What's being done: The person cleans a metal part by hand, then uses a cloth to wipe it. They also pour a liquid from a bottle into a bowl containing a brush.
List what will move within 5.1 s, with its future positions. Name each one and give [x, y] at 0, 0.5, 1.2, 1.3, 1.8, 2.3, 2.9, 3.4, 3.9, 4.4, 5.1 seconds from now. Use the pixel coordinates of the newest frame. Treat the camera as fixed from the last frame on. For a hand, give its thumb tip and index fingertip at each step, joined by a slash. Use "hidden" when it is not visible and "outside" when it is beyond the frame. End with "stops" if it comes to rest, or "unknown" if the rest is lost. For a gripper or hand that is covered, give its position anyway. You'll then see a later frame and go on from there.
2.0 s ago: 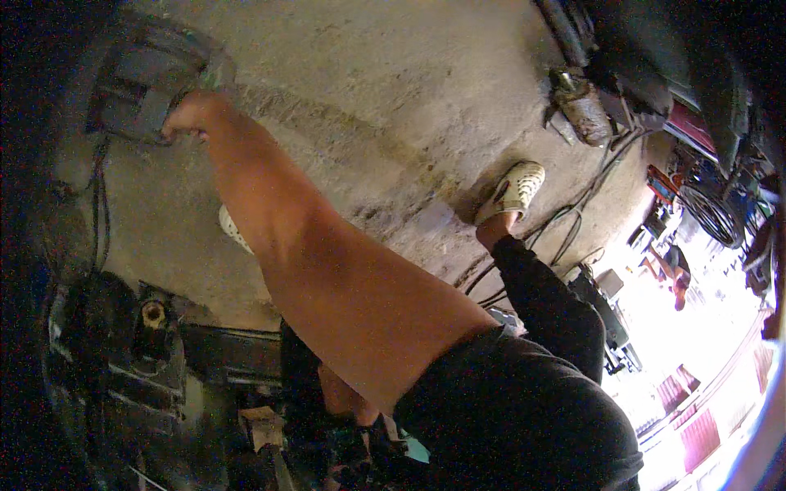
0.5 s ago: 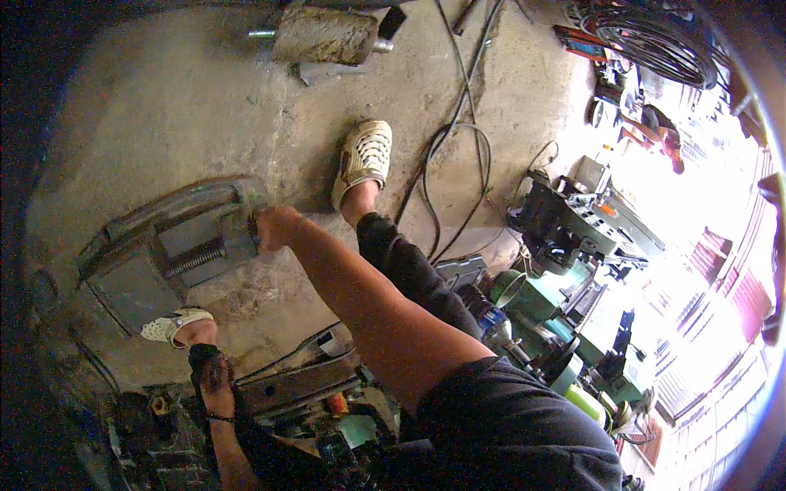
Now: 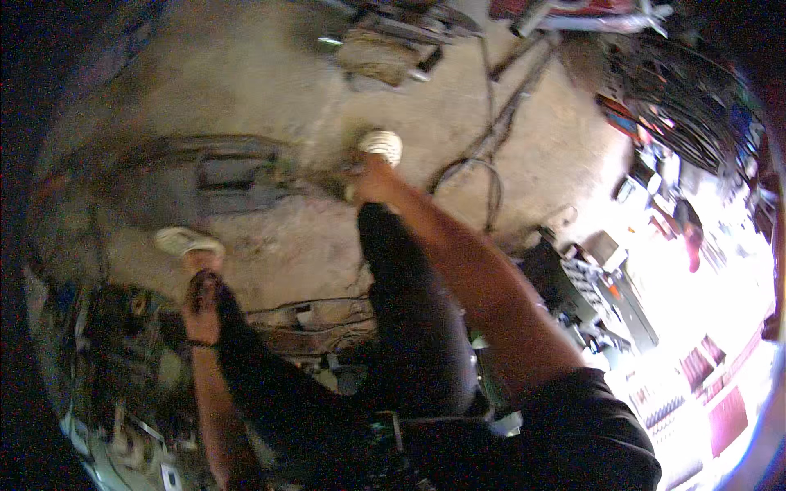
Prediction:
heavy gray metal machine vise: [196, 179] [196, 179] [196, 179] [196, 179] [206, 182] [202, 181] [217, 180] [299, 177] [374, 181] [384, 186] [384, 186]
left hand: [210, 284]/[208, 274] [246, 286]/[245, 278] [306, 211]/[303, 215] [307, 210]/[305, 213] [278, 178]/[287, 186] [260, 170]/[266, 170] [270, 172]/[276, 177] [350, 175]/[358, 182] [418, 188]/[426, 194] [474, 183]/[462, 175] [470, 180]/[456, 174]
right hand: [348, 186]/[355, 172] [527, 255]/[535, 258] [556, 257]/[549, 249] [534, 256]/[527, 246] [485, 244]/[482, 245] [473, 247]/[464, 248] [514, 243]/[504, 246] [532, 246]/[520, 246] [536, 224]/[524, 227] [513, 205]/[514, 200] [491, 176]/[493, 171]

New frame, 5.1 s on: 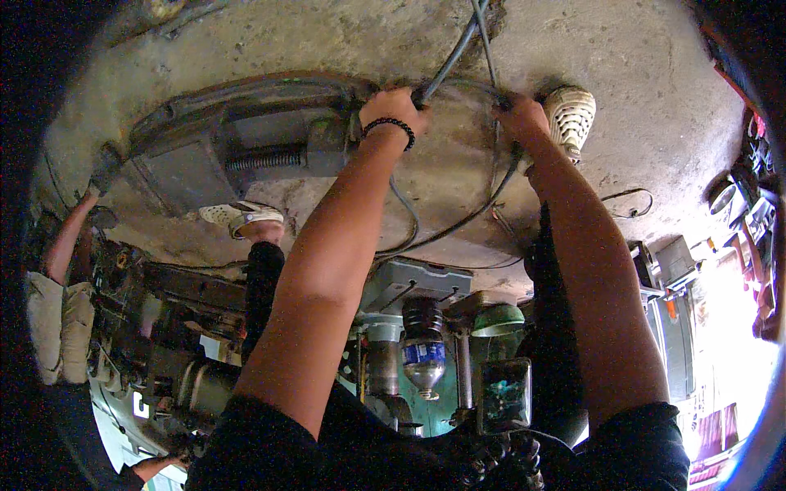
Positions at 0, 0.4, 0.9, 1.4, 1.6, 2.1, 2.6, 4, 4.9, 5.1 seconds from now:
heavy gray metal machine vise: [233, 141] [233, 141] [233, 141] [233, 141] [233, 141] [233, 141] [233, 141] hidden [280, 131] [305, 134]
looped dark power cables: [442, 88] [461, 103] [479, 121] [424, 171] [443, 174] [470, 175] [433, 185] [455, 268] [427, 229] [417, 235]
left hand: [428, 113]/[405, 103] [439, 122]/[420, 115] [468, 152]/[444, 149] [435, 227]/[366, 161] [477, 228]/[383, 169] [495, 246]/[399, 183] [519, 232]/[488, 207] [492, 311]/[495, 304] [477, 288]/[471, 280] [465, 293]/[459, 279]
right hand: [492, 109]/[503, 102] [503, 125]/[507, 119] [514, 140]/[516, 130] [457, 203]/[468, 194] [469, 208]/[483, 198] [492, 225]/[506, 210] [495, 240]/[493, 221] [382, 121]/[388, 113] [339, 149]/[351, 142] [382, 137]/[392, 131]

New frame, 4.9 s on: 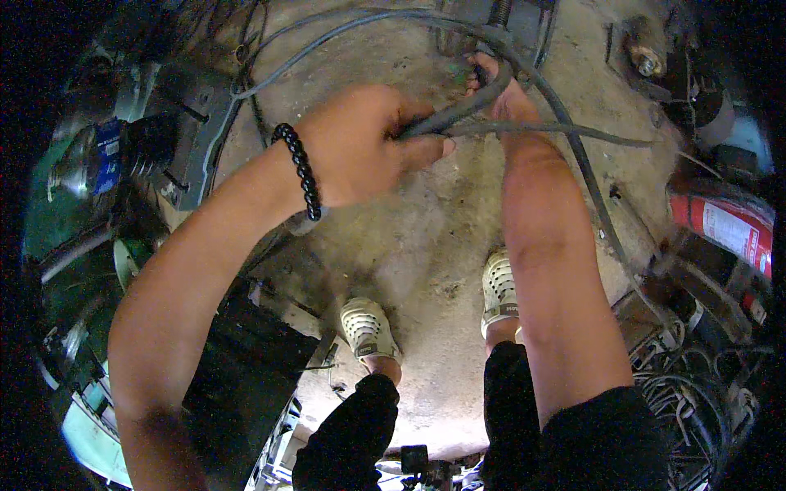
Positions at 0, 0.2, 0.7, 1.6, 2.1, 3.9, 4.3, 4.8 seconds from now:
heavy gray metal machine vise: [497, 25] [496, 40] [477, 176] [442, 278] [433, 303] [424, 394] [427, 423] [423, 427]
looped dark power cables: [473, 104] [458, 91] [451, 88] [360, 154] stops
left hand: [443, 151]/[413, 149] [442, 131]/[415, 130] [442, 149]/[402, 147] [460, 157]/[450, 131] [423, 424]/[421, 409] [353, 478]/[349, 470] stops
right hand: [473, 57]/[466, 68] [478, 94]/[473, 104] [451, 299]/[456, 299] [401, 390]/[408, 373] [397, 381]/[407, 368] [376, 400]/[378, 389] [389, 418]/[393, 411] [388, 424]/[396, 411]

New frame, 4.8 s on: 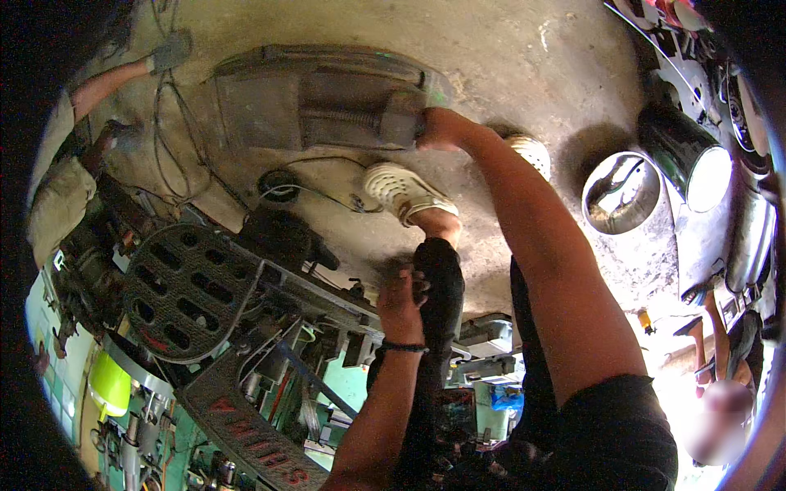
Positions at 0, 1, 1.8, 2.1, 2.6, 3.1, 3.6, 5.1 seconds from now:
heavy gray metal machine vise: [319, 98] [312, 100] [415, 142] [409, 155] [412, 145] [409, 148] [406, 144] [468, 144]
steel bowl with green brush: [621, 193] [621, 193] [621, 193] [621, 193] [627, 206] [688, 216] [695, 223] [695, 223]
left hand: [406, 271]/[409, 267] [463, 317]/[468, 295] [544, 307]/[538, 296] [585, 178]/[575, 152] [585, 175]/[587, 156] [664, 188]/[664, 176] [673, 252]/[668, 224] [568, 376]/[557, 363]
right hand: [421, 150]/[421, 129] [413, 141]/[422, 125] [530, 230]/[531, 208] [538, 235]/[541, 215] [535, 230]/[535, 214] [535, 231]/[533, 212] [535, 229]/[534, 208] [567, 241]/[568, 217]

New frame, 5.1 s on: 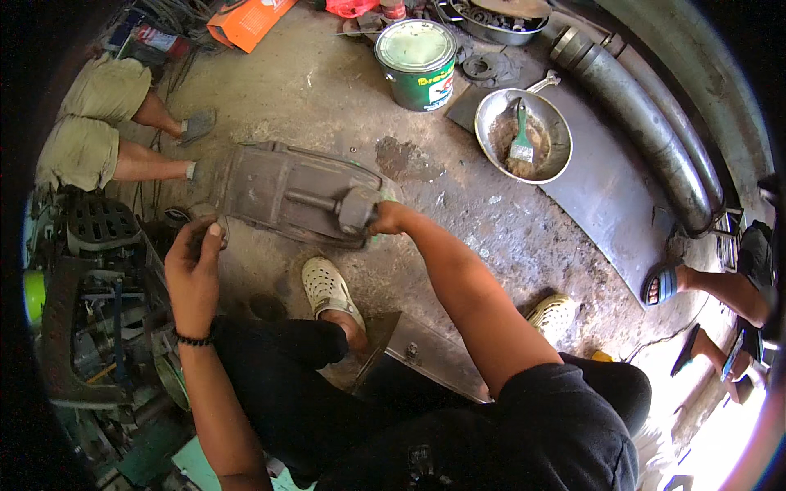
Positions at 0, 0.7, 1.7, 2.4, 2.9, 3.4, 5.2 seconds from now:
heavy gray metal machine vise: [301, 194] [389, 217] [406, 207] [397, 214] [397, 214] [397, 214] [479, 244]
left hand: [221, 227]/[220, 221] [295, 223]/[286, 242] [380, 154]/[355, 141] [382, 188]/[373, 184] [326, 213]/[319, 213] [277, 221]/[287, 227] [386, 220]/[379, 219]
right hand: [370, 235]/[377, 219] [504, 279]/[507, 262] [490, 283]/[499, 257] [670, 391]/[662, 373] [655, 361]/[644, 345] [343, 176]/[361, 164] [399, 207]/[413, 197]

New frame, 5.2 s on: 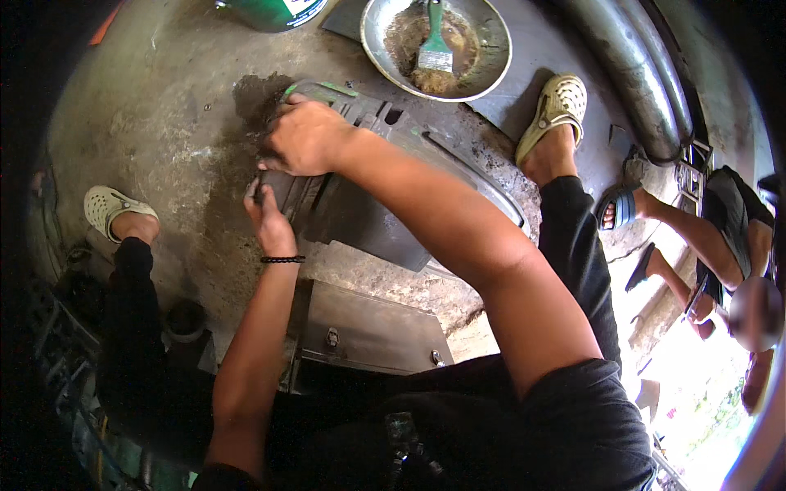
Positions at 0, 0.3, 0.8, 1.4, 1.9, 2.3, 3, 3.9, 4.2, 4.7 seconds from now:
heavy gray metal machine vise: [387, 184] [404, 178] [403, 210] [416, 322] [416, 322] [416, 322] [416, 322] [409, 189] [407, 194] [420, 187]
left hand: [261, 185]/[256, 182] [278, 173]/[274, 167] [286, 157]/[262, 142] unknown
right hand: [267, 170]/[286, 147] [272, 166]/[295, 143] [632, 319]/[623, 269] [622, 451]/[622, 438] outside outside [555, 240]/[550, 243] [536, 251]/[519, 267] [530, 254]/[522, 268] [547, 239]/[538, 247]

